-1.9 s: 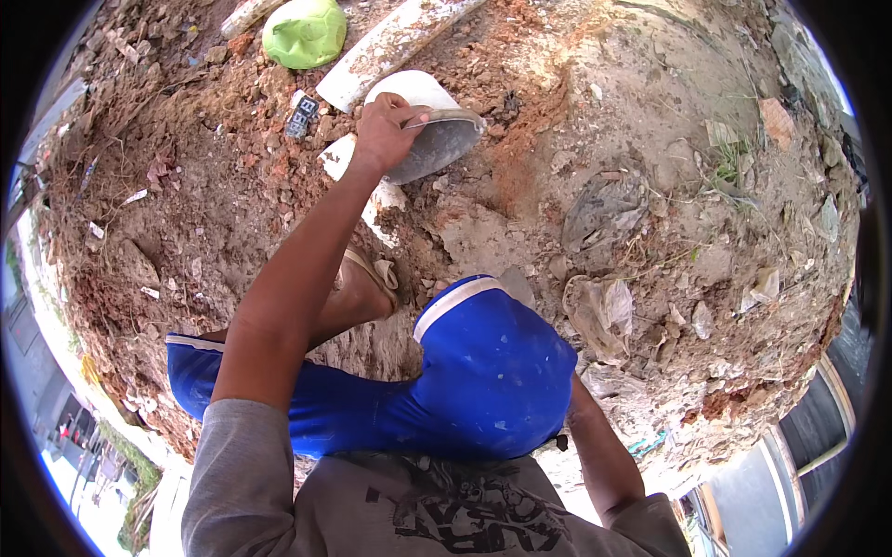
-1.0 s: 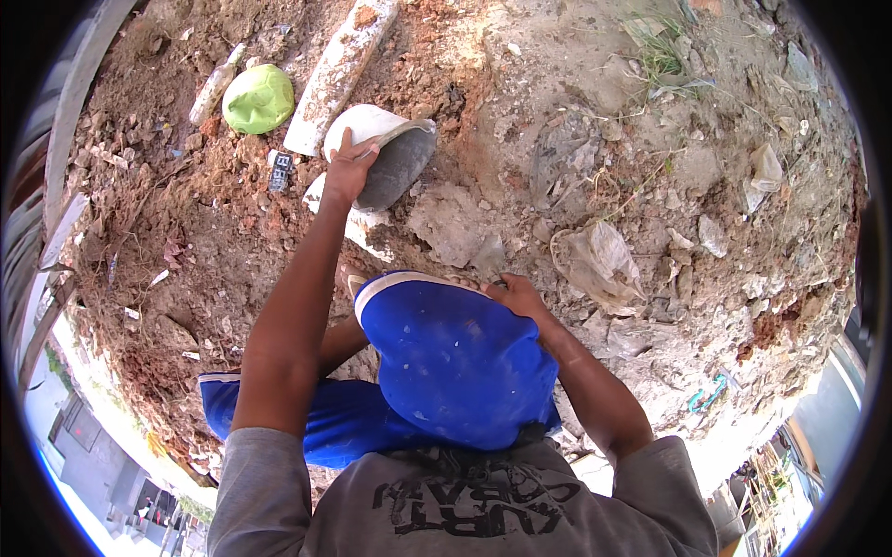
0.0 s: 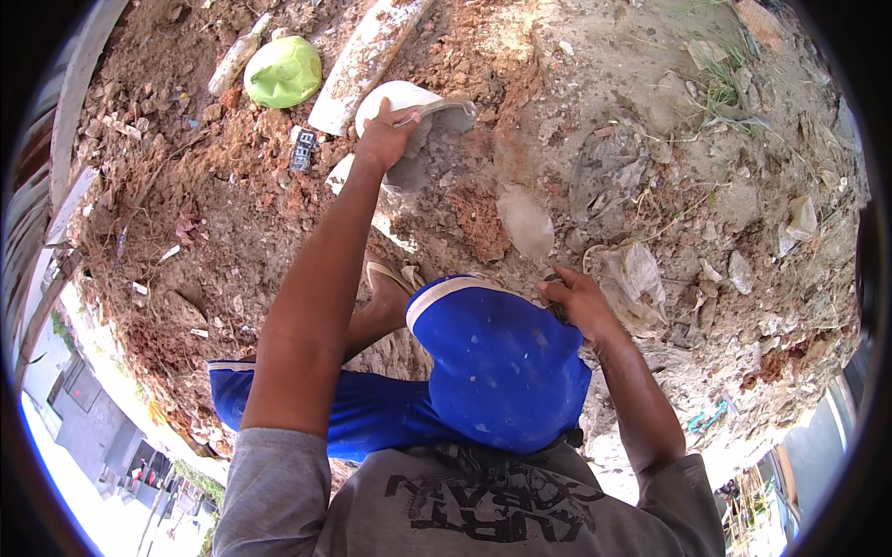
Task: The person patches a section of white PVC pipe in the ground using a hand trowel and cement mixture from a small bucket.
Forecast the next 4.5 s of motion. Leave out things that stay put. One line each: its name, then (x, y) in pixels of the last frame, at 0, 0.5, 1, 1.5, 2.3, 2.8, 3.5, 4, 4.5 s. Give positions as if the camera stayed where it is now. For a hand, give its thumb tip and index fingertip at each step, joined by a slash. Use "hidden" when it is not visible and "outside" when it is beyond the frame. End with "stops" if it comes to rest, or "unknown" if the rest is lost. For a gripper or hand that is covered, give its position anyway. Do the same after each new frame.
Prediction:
small white bucket: (414, 134) (414, 134) (410, 137) (408, 130) (413, 132) (412, 130) (407, 131) (350, 156) (305, 187)
hand trowel: (537, 248) (528, 268) (504, 252) (424, 159) (482, 234) (474, 228) (440, 169) (493, 200) hidden
left hand: (421, 115)/(417, 105) (420, 122)/(418, 114) (415, 118)/(417, 109) (411, 115)/(414, 107) (423, 115)/(424, 106) (420, 117)/(422, 105) (377, 139)/(381, 96) (302, 198)/(301, 190) (278, 244)/(281, 242)
right hand: (546, 281)/(540, 279) (518, 300)/(522, 309) (483, 263)/(487, 270) (400, 184)/(407, 194) (456, 247)/(462, 264) (449, 246)/(456, 253) (433, 213)/(448, 214) (502, 245)/(507, 235) (463, 230)/(457, 184)

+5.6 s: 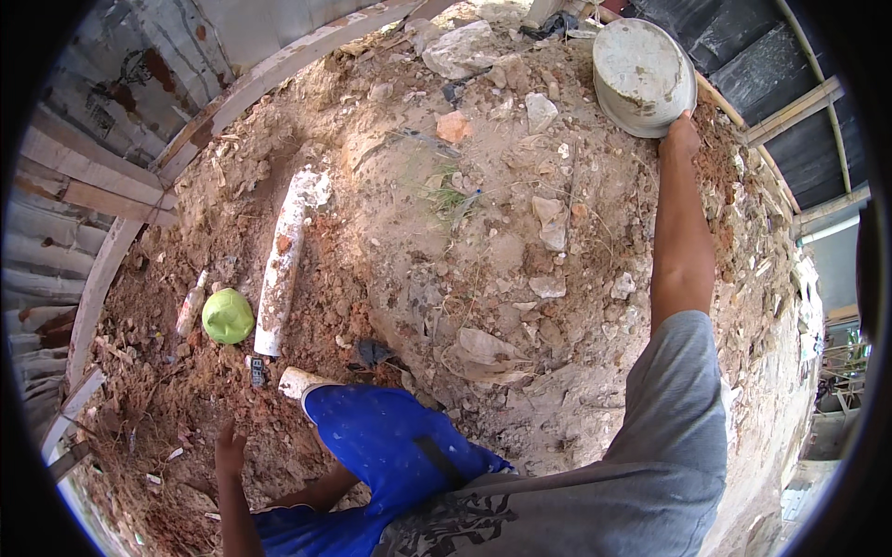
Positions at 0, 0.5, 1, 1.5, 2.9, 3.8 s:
small white bucket: (644, 78) (718, 69) (532, 235) (322, 396) (312, 408) (312, 408)
black plastic scrap: (371, 351) (371, 351) (371, 351) hidden (363, 352) (320, 357)
left hand: (257, 432)/(244, 417) (234, 492)/(221, 473) (207, 374)/(212, 354) (320, 433)/(314, 427) (217, 408)/(199, 394) (259, 387)/(239, 362)
right hand: (699, 107)/(687, 113) (709, 101)/(718, 104) unknown

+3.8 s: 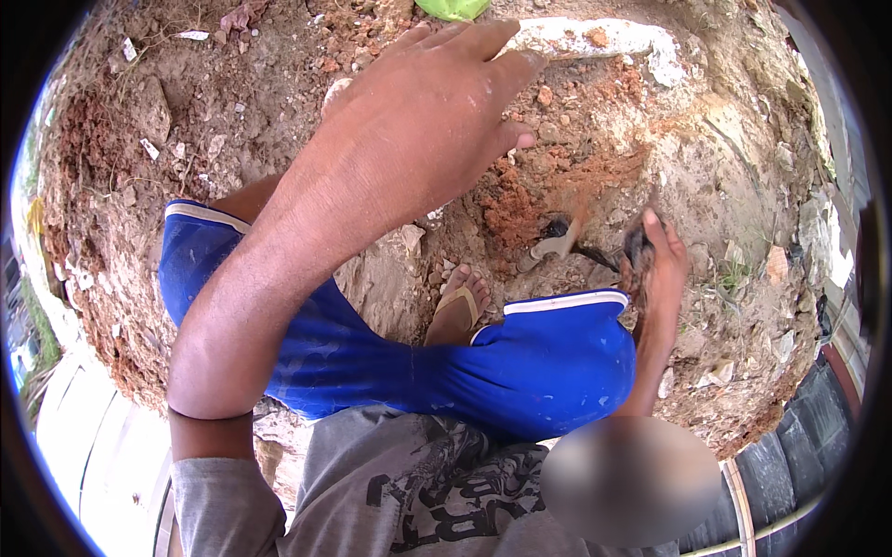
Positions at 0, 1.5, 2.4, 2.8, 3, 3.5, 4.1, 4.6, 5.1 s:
black plastic scrap: (634, 248) (552, 246) (831, 361) hidden (804, 443) hidden hidden hidden hidden
brown stone: hidden hidden hidden hidden hidden hidden hidden (624, 153) (818, 371)
left hand: (503, 122)/(535, 57) (496, 161)/(511, 111) (461, 150)/(480, 91) (443, 156)/(469, 87) (454, 161)/(479, 96) (446, 182)/(487, 114) (467, 191)/(503, 123) (450, 205)/(496, 136) (414, 182)/(458, 118)
right hand: (650, 213)/(644, 213) (571, 215)/(580, 228) (811, 336)/(832, 323) (796, 379)/(804, 373) (639, 239)/(657, 209) (578, 228)/(572, 187) (569, 178)/(565, 143) (595, 185)/(591, 165) (806, 389)/(827, 363)

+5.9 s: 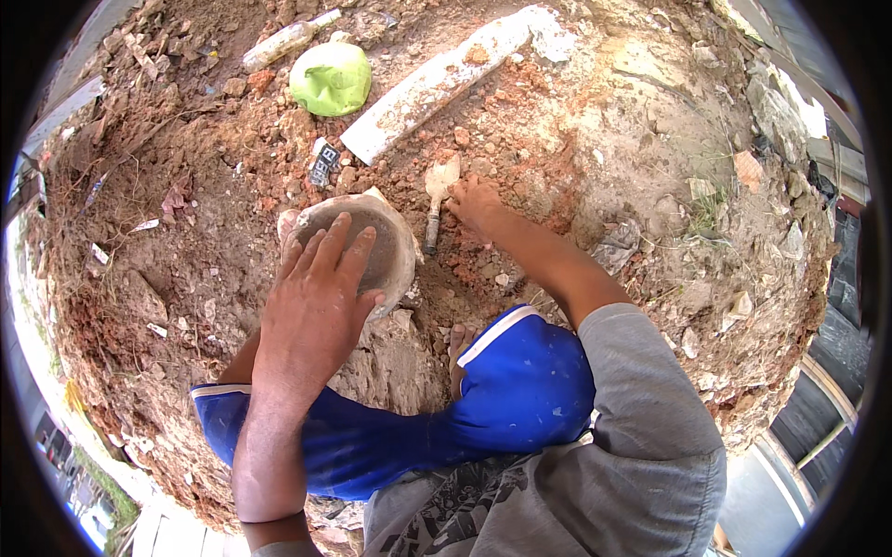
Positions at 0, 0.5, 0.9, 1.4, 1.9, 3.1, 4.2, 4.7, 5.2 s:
small white bucket: (355, 255) (355, 255) (349, 261) (353, 259) (336, 240) (398, 28) (498, 111) (491, 124) (489, 124)
hand trowel: (438, 195) (438, 195) (438, 195) (442, 189) (451, 218) (455, 190) (430, 197) (366, 183) (425, 204)
reddish dirt clod: (474, 234) (497, 226) hidden hidden hidden hidden hidden hidden hidden
left hand: (368, 294)/(366, 229) (340, 259)/(329, 207) (304, 252)/(281, 226) (305, 255)/(290, 249) (276, 249)/(260, 226) (337, 17)/(313, 9) (470, 71)/(463, 66) (470, 93)/(469, 83) (468, 97)/(470, 82)
right hand: (477, 228)/(450, 197) (514, 223)/(517, 204) (848, 244)/(860, 244) (429, 237)/(430, 224) (464, 228)/(460, 230) (471, 201)/(469, 201) (442, 218)/(442, 207) (399, 197)/(405, 206) (430, 216)/(435, 225)

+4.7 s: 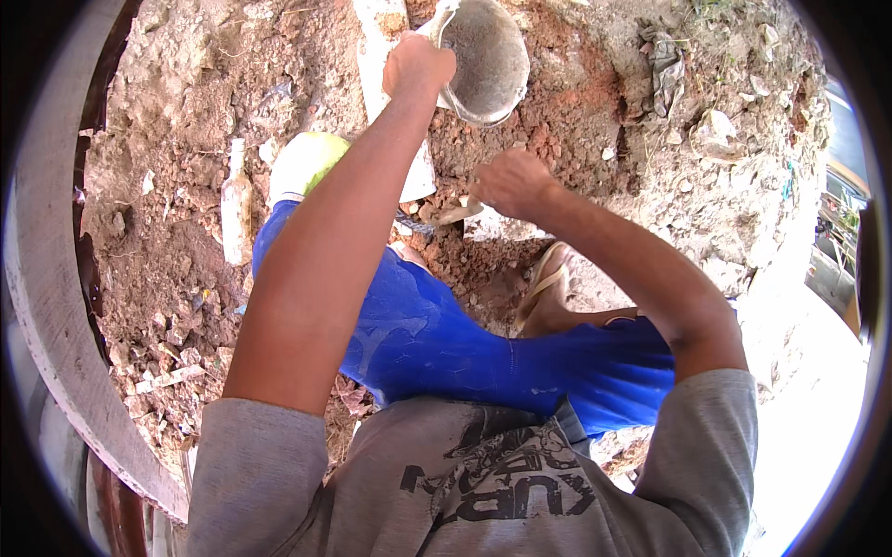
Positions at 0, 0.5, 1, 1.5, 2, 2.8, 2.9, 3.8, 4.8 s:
small white bucket: (477, 61) (477, 63) (478, 56) (489, 92) (486, 92) (484, 97) (475, 94) (469, 92) hidden
hand trowel: (460, 212) (520, 175) (576, 142) (647, 161) (603, 160) (580, 145) (564, 133) (530, 134) (596, 74)
left hand: (442, 60)/(423, 54) (446, 65)/(421, 51) (446, 52)/(433, 55) (503, 64)/(469, 54) (510, 74)/(475, 49) (511, 85)/(481, 54) (503, 80)/(473, 53) (504, 80)/(476, 51) unknown
right hand: (499, 192)/(509, 193) (529, 177)/(539, 179) (599, 169)/(604, 159) (652, 194)/(654, 185) (605, 190)/(611, 185) (582, 173)/(583, 170) (578, 164)/(578, 158) (544, 168)/(545, 157) (606, 109)/(603, 86)

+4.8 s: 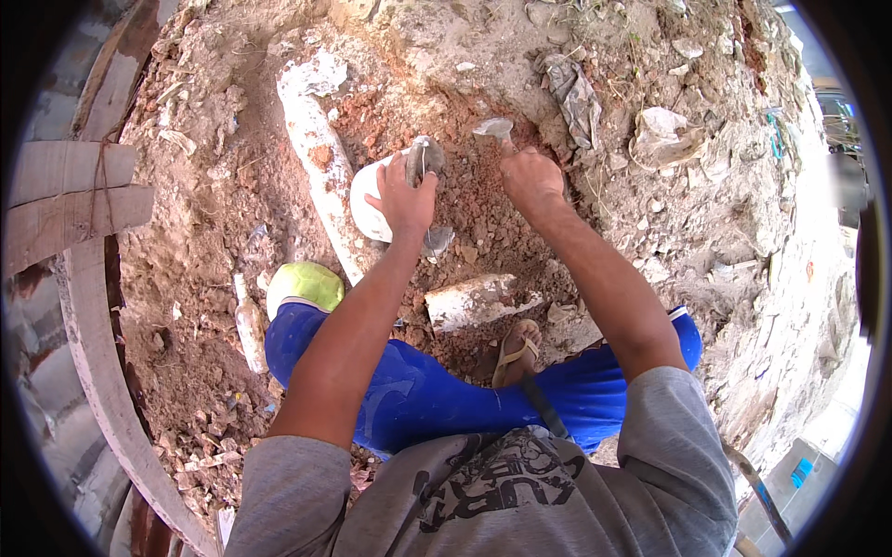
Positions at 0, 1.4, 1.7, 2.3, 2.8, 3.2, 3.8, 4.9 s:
small white bucket: hidden (391, 203) (397, 197) (399, 198) (392, 200) (407, 195) (408, 194) (397, 195)
hand trowel: (500, 138) (553, 182) (526, 191) (526, 212) (524, 224) (520, 187) (543, 212) (543, 212)
right hand: (525, 168)/(518, 144) (558, 213)/(560, 204) (541, 203)/(537, 207) (533, 227)/(527, 231) (519, 239)/(522, 243) (512, 207)/(519, 198) (679, 289)/(683, 284) (742, 119)/(741, 106)

